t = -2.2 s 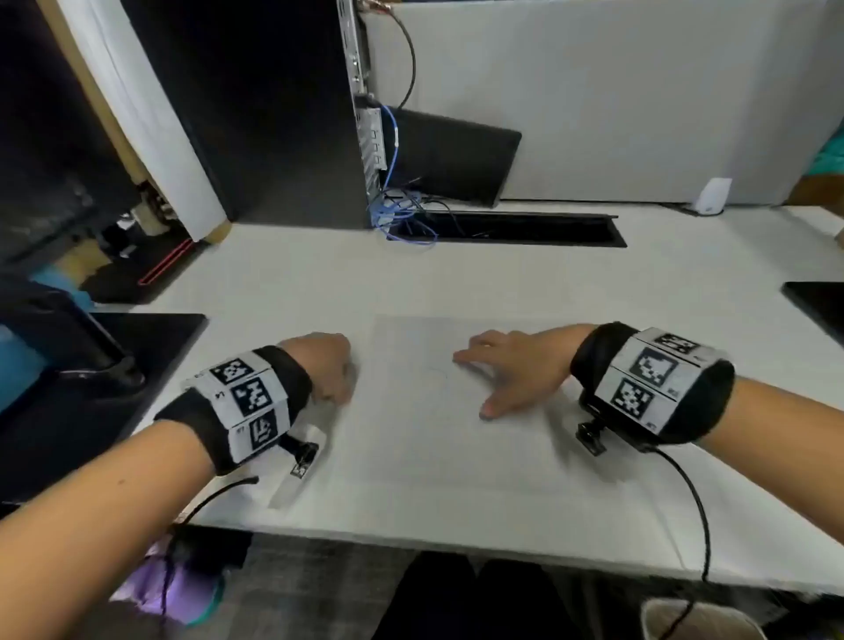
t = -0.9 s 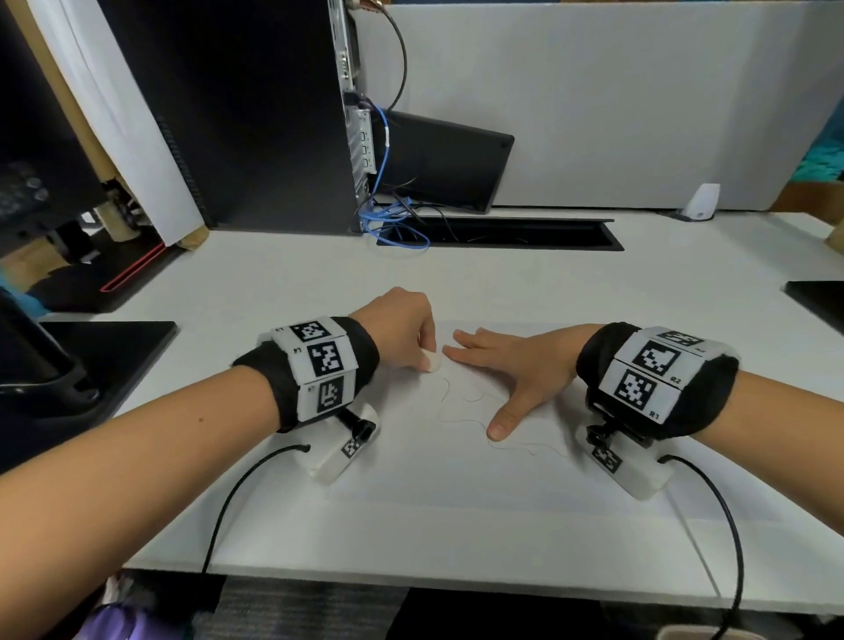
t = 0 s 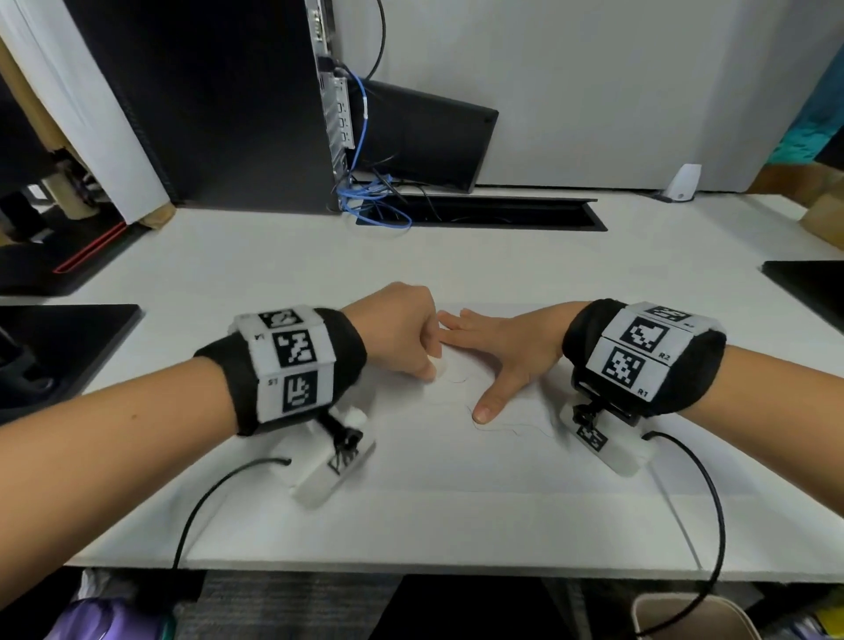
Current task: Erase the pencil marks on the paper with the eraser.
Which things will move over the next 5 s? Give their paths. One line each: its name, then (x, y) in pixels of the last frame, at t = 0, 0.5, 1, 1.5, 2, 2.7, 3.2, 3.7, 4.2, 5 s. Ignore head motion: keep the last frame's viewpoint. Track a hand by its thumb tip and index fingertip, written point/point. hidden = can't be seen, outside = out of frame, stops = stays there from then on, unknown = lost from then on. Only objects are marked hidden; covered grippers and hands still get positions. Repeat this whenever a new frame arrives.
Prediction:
small white eraser: (435, 367) (431, 347) (425, 346) (430, 355) (463, 339) (434, 336) (423, 344) (413, 341) (408, 349) (434, 360)
left hand: (440, 363)/(436, 354) (439, 350)/(433, 347) (435, 349)/(428, 347) (426, 371)/(415, 324) (403, 382)/(410, 320) (429, 406)/(415, 320) (433, 408)/(405, 313) (433, 411)/(401, 314) (433, 411)/(405, 316) (437, 409)/(405, 327)
right hand: (474, 421)/(428, 327) (475, 420)/(424, 325) (476, 418)/(432, 324) (449, 351)/(438, 332) (457, 344)/(459, 332) (426, 338)/(431, 336) (416, 346)/(426, 344) (412, 337)/(422, 338) (409, 345)/(419, 347) (423, 360)/(440, 362)

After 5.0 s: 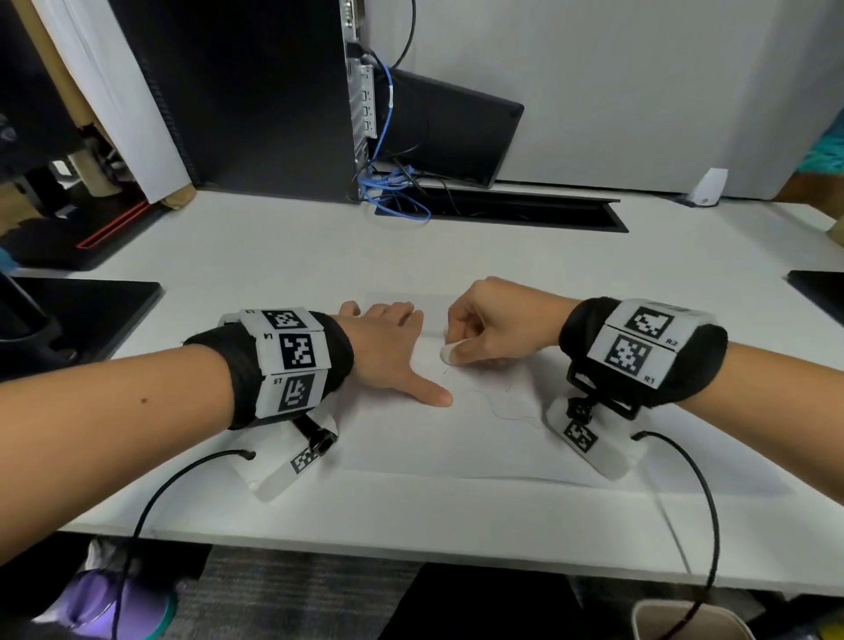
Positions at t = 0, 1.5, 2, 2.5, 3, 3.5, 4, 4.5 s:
small white eraser: (451, 352) (435, 383) (455, 389) (486, 403) (488, 369) (491, 384) (517, 422) (486, 348)
white paper sheet with pencil marks: (520, 387) (520, 387) (520, 387) (520, 387) (520, 387) (520, 387) (520, 387) (498, 370)
left hand: (453, 401)/(422, 318) (450, 421)/(447, 324) (449, 419)/(441, 317) (473, 434)/(476, 333) (475, 444)/(476, 330) (474, 445)/(479, 336) (472, 443)/(471, 324) (470, 424)/(464, 331)
right hand: (441, 352)/(457, 354) (438, 380)/(447, 379) (453, 390)/(469, 390) (475, 411)/(491, 400) (479, 373)/(493, 373) (478, 378)/(489, 383) (503, 416)/(512, 419) (473, 359)/(486, 350)

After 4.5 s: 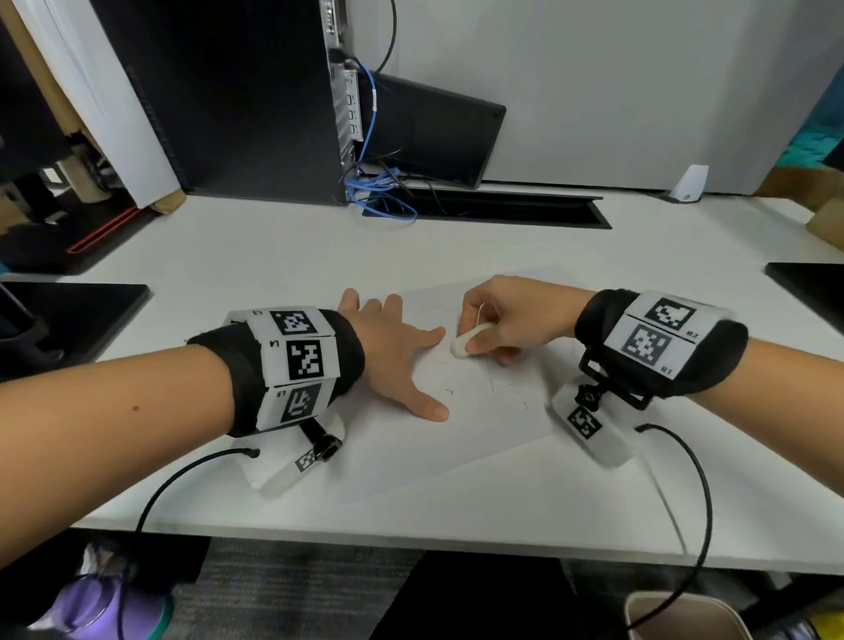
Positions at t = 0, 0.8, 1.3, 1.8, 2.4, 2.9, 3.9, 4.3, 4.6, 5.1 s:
small white eraser: (467, 342) (441, 378) (436, 368) (466, 339) (469, 350) (472, 351) (444, 359) (460, 325) (457, 324) (450, 326)
white paper sheet with pencil marks: (481, 364) (478, 366) (478, 366) (464, 363) stops
left hand: (450, 416)/(446, 326) (445, 432)/(447, 332) (447, 431)/(446, 342) (452, 418)/(445, 326) (449, 430)/(462, 331) (447, 429)/(463, 330) (432, 392)/(442, 308) stops
right hand: (454, 353)/(468, 344) (432, 380)/(445, 375) (426, 368)/(437, 366) (454, 351)/(457, 340) (461, 355)/(480, 355) (460, 358)/(486, 355) (439, 354)/(459, 350) (449, 326)/(470, 324) (447, 329)/(468, 326) (439, 327)/(456, 326)

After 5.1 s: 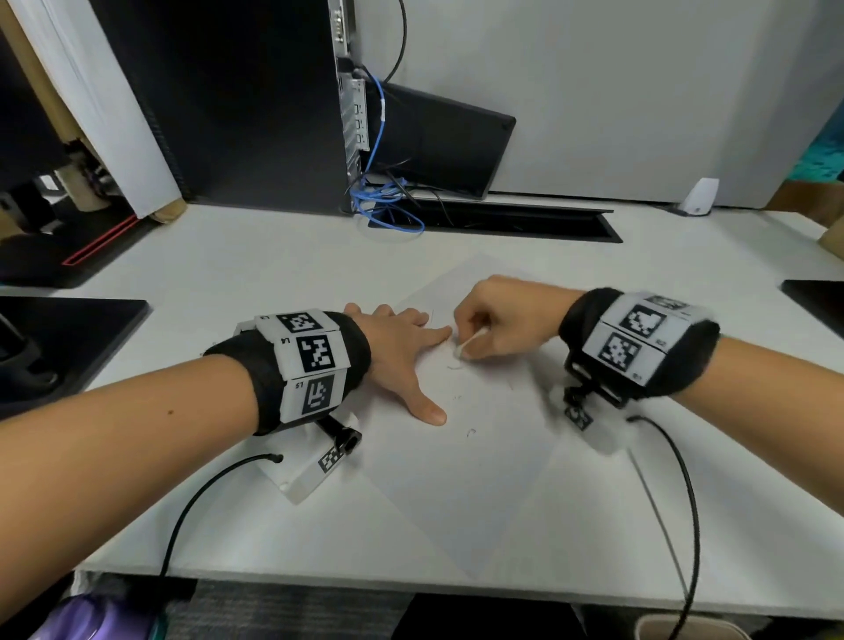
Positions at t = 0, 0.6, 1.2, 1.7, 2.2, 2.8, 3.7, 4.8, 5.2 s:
small white eraser: (464, 347) (449, 333) (448, 334) (433, 362) (456, 320) (449, 373) (447, 382) (449, 344) (424, 374)
white paper sheet with pencil marks: (483, 388) (483, 388) (483, 388) (483, 388) (481, 376) (484, 368) stops
left hand: (444, 422)/(453, 326) (442, 422)/(415, 328) (441, 423)/(418, 318) (440, 426)/(424, 321) (424, 391)/(423, 331) (450, 417)/(453, 329) (450, 416)/(447, 323) (429, 397)/(420, 312) (425, 412)/(425, 315)
right hand: (452, 348)/(471, 347) (442, 333)/(458, 333) (439, 337)/(455, 338) (430, 360)/(443, 360) (449, 327)/(460, 328) (444, 374)/(455, 375) (443, 384)/(453, 386) (442, 352)/(434, 341) (419, 375)/(438, 369)

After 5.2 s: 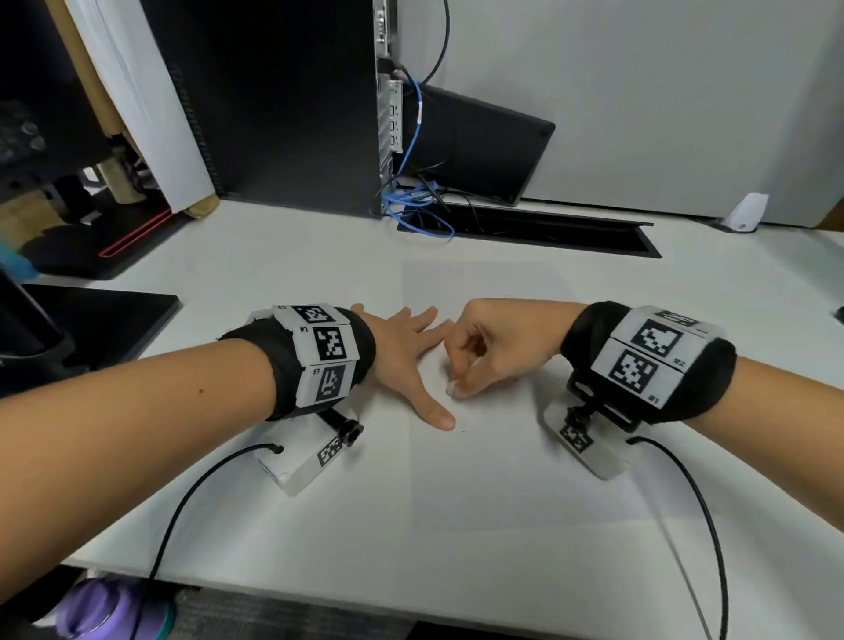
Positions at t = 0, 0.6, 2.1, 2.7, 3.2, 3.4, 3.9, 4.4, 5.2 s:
small white eraser: (454, 388) (450, 372) (454, 366) (468, 377) (470, 327) (454, 340) (458, 368) (450, 358) (457, 355)
left hand: (451, 428)/(454, 325) (449, 428)/(455, 328) (451, 427)/(455, 329) (451, 426)/(456, 321) (453, 402)/(459, 324) (459, 405)/(452, 332) (461, 426)/(452, 322) stops
right hand: (447, 389)/(469, 385) (445, 371)/(456, 370) (446, 369)/(458, 366) (459, 381)/(471, 379) (465, 340)/(449, 333) (449, 353)/(441, 344) (455, 375)/(451, 368) (445, 368)/(445, 358) (453, 367)/(446, 363)

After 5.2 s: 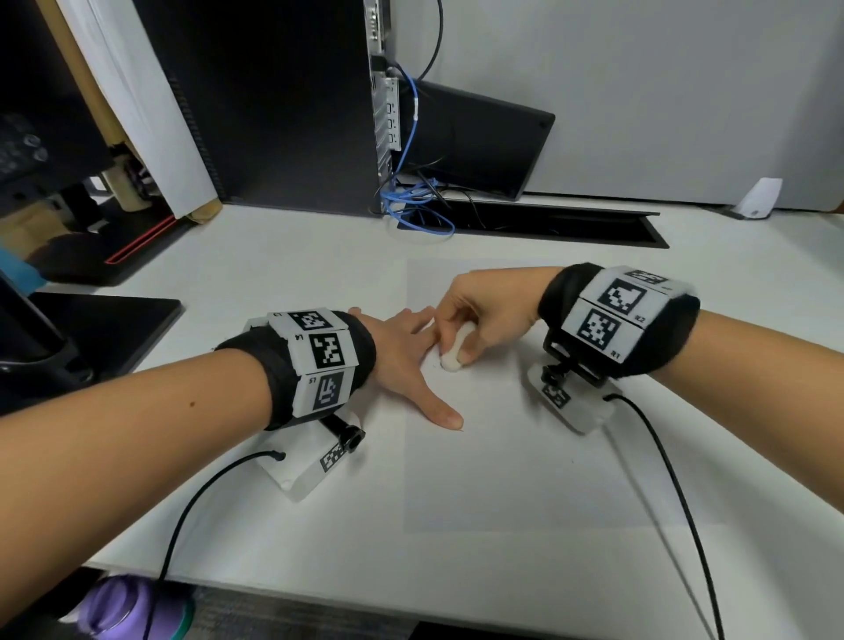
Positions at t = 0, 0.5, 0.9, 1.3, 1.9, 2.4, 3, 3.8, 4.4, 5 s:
small white eraser: (455, 352) (464, 320) (460, 353) (463, 333) (460, 331) (457, 271) (428, 307) hidden hidden hidden
left hand: (461, 426)/(453, 322) (452, 397)/(449, 316) (445, 399)/(444, 301) (444, 401)/(441, 302) (446, 399)/(443, 301) (454, 287)/(440, 298) (433, 309)/(425, 303) (440, 325)/(436, 326) (443, 324)/(437, 325) (446, 322)/(439, 317)
right hand: (451, 365)/(444, 361) (457, 332)/(457, 322) (444, 362)/(460, 353) (453, 336)/(467, 332) (451, 338)/(459, 334) (474, 267)/(463, 259) (470, 363)/(443, 310) (466, 367)/(434, 304) stops

